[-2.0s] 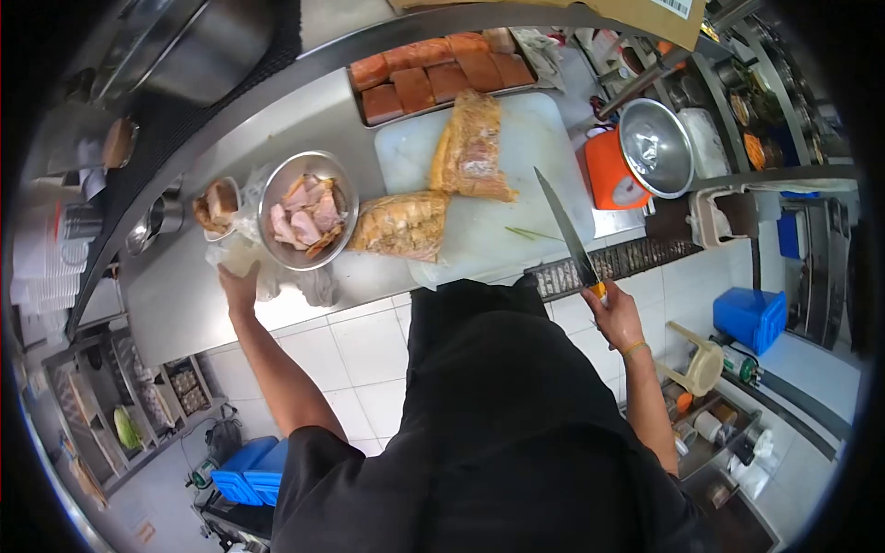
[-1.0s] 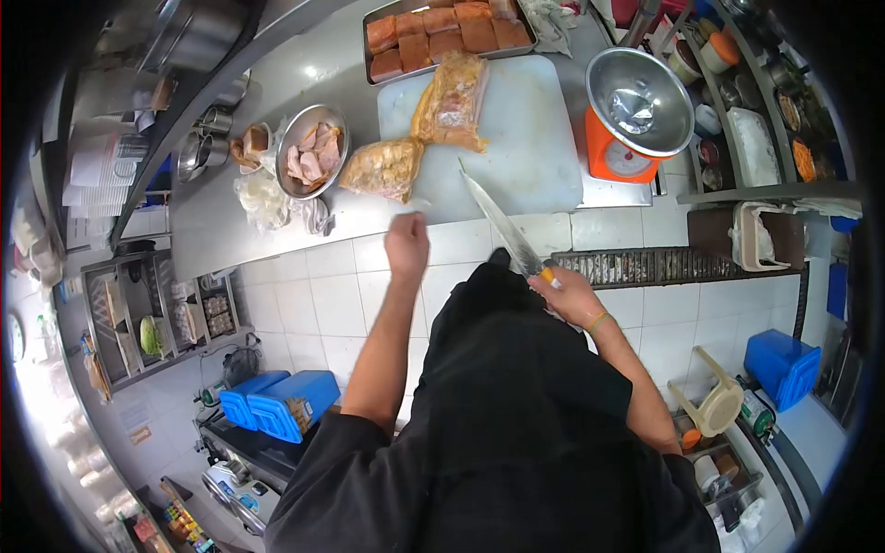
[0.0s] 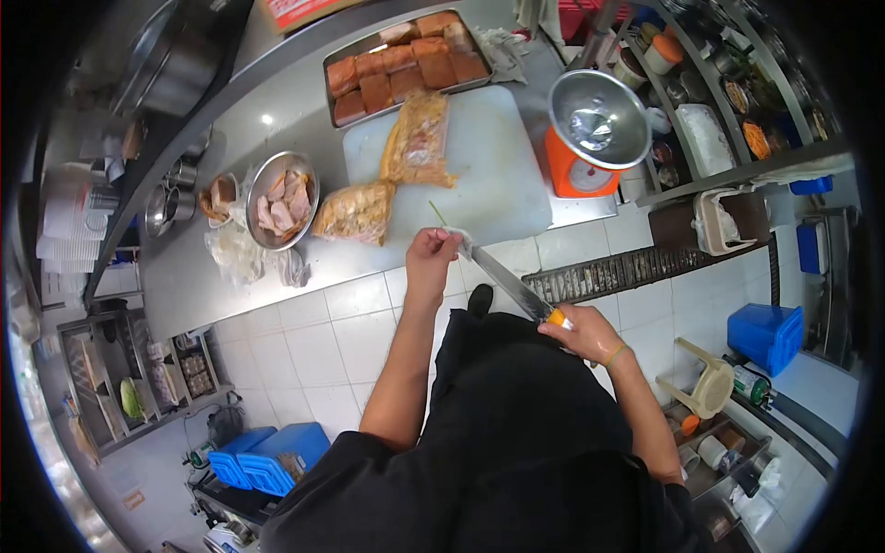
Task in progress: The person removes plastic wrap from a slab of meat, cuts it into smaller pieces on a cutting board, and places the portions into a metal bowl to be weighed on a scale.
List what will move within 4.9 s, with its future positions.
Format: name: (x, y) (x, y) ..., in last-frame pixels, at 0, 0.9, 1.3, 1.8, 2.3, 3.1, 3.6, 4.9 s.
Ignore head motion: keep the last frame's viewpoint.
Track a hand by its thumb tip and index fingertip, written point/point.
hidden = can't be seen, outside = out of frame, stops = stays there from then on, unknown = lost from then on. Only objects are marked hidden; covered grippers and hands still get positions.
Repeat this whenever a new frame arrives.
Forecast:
yellow-handled kitchen knife: (514, 286) (721, 356) (737, 340) (738, 310) (707, 295) (544, 251) (519, 220) (504, 202)
thin green stalks: (440, 217) (711, 255) hidden hidden hidden hidden hidden hidden
pale scored slab of pork: (355, 212) (355, 212) (355, 212) (355, 212) (355, 212) (344, 207) (322, 206) (322, 206)
orange-skinned slab of pork: (419, 140) (419, 140) (419, 140) (419, 140) (419, 140) (419, 140) (426, 139) (433, 180)
left hand: (456, 237)/(447, 237) (714, 266)/(712, 260) (741, 210)/(739, 210) (719, 235)/(717, 232) (581, 246)/(577, 245) (379, 218)/(359, 178) (428, 193)/(407, 130) (409, 151)/(421, 166)
right hand: (541, 328)/(560, 328) (712, 389)/(706, 400) (729, 359)/(721, 370) (734, 336)/(729, 347) (709, 334)/(710, 343) (559, 301)/(573, 311) (534, 277)/(549, 290) (533, 250)/(553, 253)

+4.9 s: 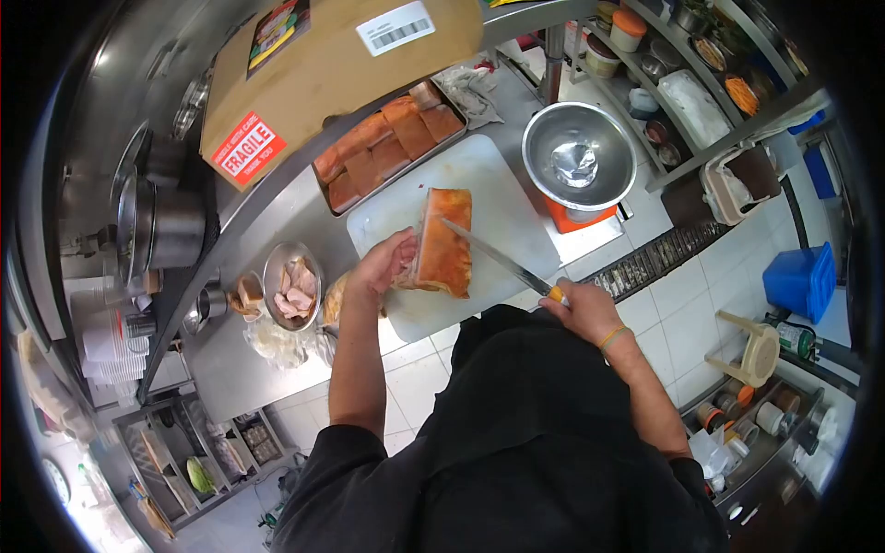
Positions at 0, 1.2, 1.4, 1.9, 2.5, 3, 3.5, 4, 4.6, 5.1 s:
yellow-handled kitchen knife: (507, 263) (461, 257) (454, 255) (443, 250) (430, 232) (428, 231) (428, 229) (432, 218) (441, 226) (439, 227)
orange-skinned slab of pork: (440, 245) (441, 236) (442, 234) (445, 234) (446, 236) (445, 234) (448, 234) (447, 229) (453, 231) (455, 231)
left hand: (409, 230)/(424, 238) (447, 268)/(411, 223) (446, 266)/(410, 223) (447, 265)/(410, 224) (446, 264)/(411, 221) (447, 266)/(413, 223) stops
right hand: (543, 303)/(563, 298) (507, 302)/(523, 289) (503, 303)/(518, 292) (488, 294)/(503, 284) (475, 267)/(481, 259) (477, 269)/(480, 261) (472, 266)/(480, 251) (475, 261)/(485, 246) (479, 267)/(490, 251) (475, 266)/(483, 243)

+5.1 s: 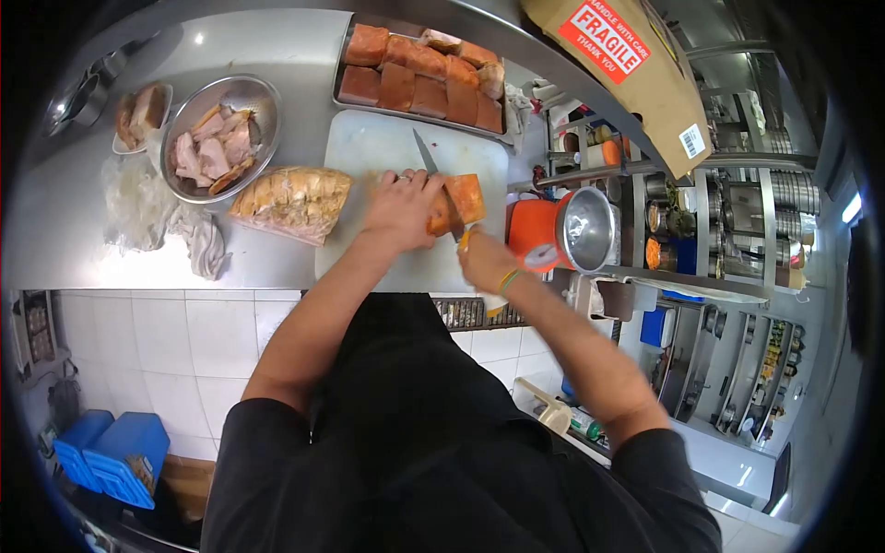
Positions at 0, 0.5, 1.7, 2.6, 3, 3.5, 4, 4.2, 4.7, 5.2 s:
yellow-handled kitchen knife: (445, 196) (439, 186) (448, 229) (489, 309) (505, 278) (495, 259) (502, 260) stops
orange-skinned slab of pork: (433, 206) (429, 205) (420, 211) (369, 222) stops
orange-skinned chunk of pork: hidden hidden (468, 209) (480, 206) (494, 200) (609, 234) (592, 240) (597, 242) (604, 242) (514, 263)
left hand: (425, 238)/(435, 182) (425, 230)/(434, 175) (425, 241)/(437, 187) (475, 238)/(480, 176) (513, 216)/(497, 172) (601, 254)/(624, 208) (584, 258)/(610, 214) (589, 262)/(614, 216) (597, 258)/(624, 212) (504, 283)/(532, 236)
right hand: (461, 252)/(474, 237) (455, 245)/(467, 235) (469, 284)/(474, 274) (497, 369)/(507, 358) (506, 329)/(513, 324) (502, 306)/(500, 291) (496, 310)/(496, 294) (496, 304)/(496, 292) (502, 307)/(500, 296) (505, 311)/(508, 303)

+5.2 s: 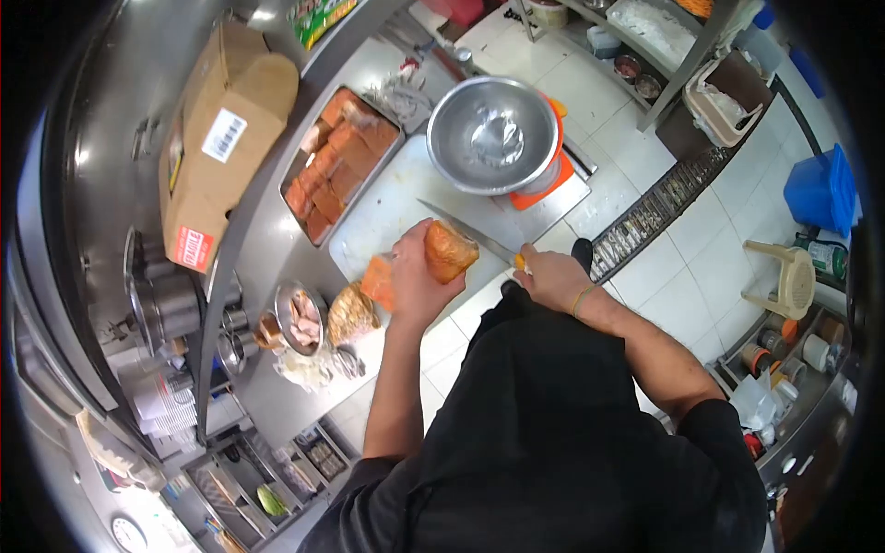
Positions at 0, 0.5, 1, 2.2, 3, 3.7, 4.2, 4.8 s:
yellow-handled kitchen knife: (480, 238) (480, 248) (475, 264) (455, 239) (453, 231) (468, 230) (479, 269) (460, 250)
left hand: (460, 273)/(430, 221) (437, 251)/(425, 237) (444, 243)/(440, 234) (449, 242)/(443, 233) (448, 246)/(443, 232) (450, 282)/(441, 243) (467, 278)/(434, 252) (469, 278)/(437, 256)
right hand: (520, 275)/(530, 257) (519, 293)/(534, 284) (521, 315)/(532, 309) (501, 280)/(505, 277) (498, 261)/(502, 251) (514, 269)/(520, 257) (531, 315)/(532, 308) (507, 293)/(509, 286)

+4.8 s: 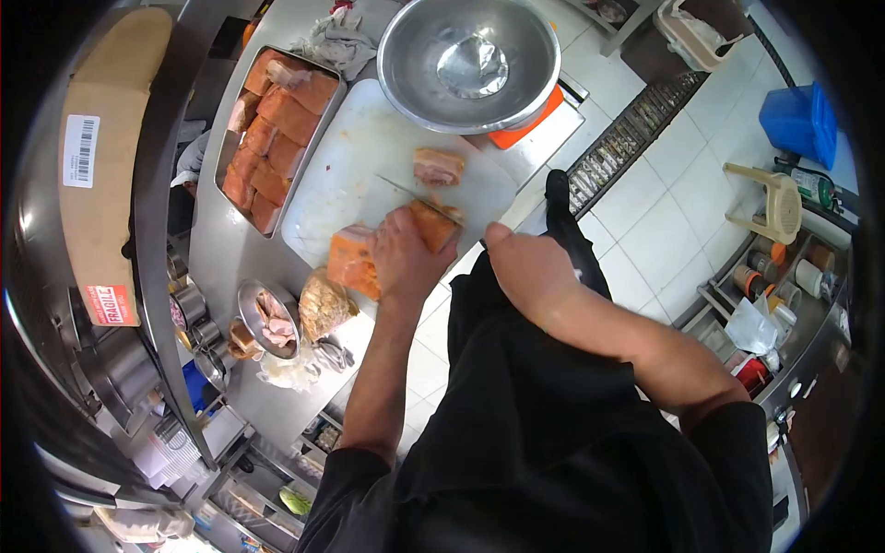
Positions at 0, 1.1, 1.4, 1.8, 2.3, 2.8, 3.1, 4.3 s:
yellow-handled kitchen knife: (440, 209) (435, 194) (428, 189) (428, 188) (430, 187) (432, 190) (448, 200) (441, 217)
orange-skinned chunk of pork: (433, 225) (473, 27) (492, 55) (507, 52) (512, 50) (440, 51) (385, 191) (413, 225)
left hand: (454, 240)/(412, 220) (493, 61)/(421, 24) (502, 76)/(444, 34) (525, 79)/(448, 12) (533, 69)/(455, 0) (406, 42)/(381, 6) (381, 221)/(337, 153) (438, 236)/(391, 212)
right hand: (507, 254)/(509, 244) (491, 216)/(484, 206) (489, 218)/(482, 206) (490, 220)/(481, 209) (490, 220)/(481, 209) (488, 221)/(482, 205) (489, 228)/(493, 210) (522, 256)/(525, 246)

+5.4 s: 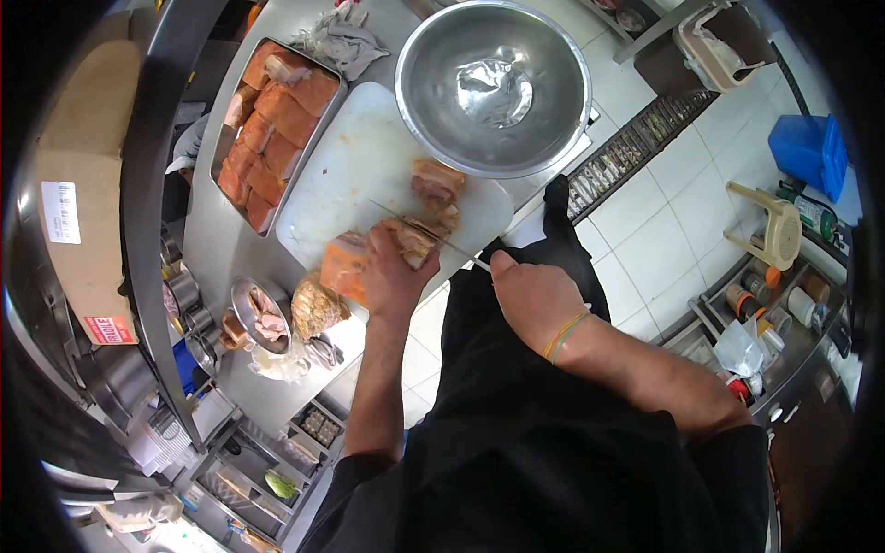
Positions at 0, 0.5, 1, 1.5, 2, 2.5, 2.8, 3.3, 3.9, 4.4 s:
yellow-handled kitchen knife: (440, 241) (410, 220) (401, 212) (440, 196) (494, 223) (459, 242) (395, 257) (340, 254) (411, 178) (426, 185)
orange-skinned chunk of pork: (411, 243) (414, 242) (414, 241) (374, 213) (367, 214) (367, 214) (367, 214) (367, 214) (363, 208) (503, 92)
small pork trimmings: (437, 184) (437, 184) (437, 184) (437, 184) (443, 188) (434, 186) (362, 200) (254, 296) hidden hidden
left hand: (437, 254)/(390, 229) (436, 254)/(392, 230) (438, 252)/(394, 230) (387, 205)/(344, 210) (468, 205)/(440, 175) (441, 197)/(430, 173) (354, 230)/(327, 211) (256, 299)/(234, 309) (377, 244)/(339, 171) (516, 138)/(490, 24)
right hand: (510, 285)/(511, 279) (472, 258)/(474, 250) (469, 251)/(471, 244) (499, 254)/(511, 231) (519, 279)/(542, 265) (478, 292)/(498, 277) (429, 312)/(449, 286) (394, 299)/(408, 272) (451, 229)/(464, 206) (457, 232)/(466, 212)

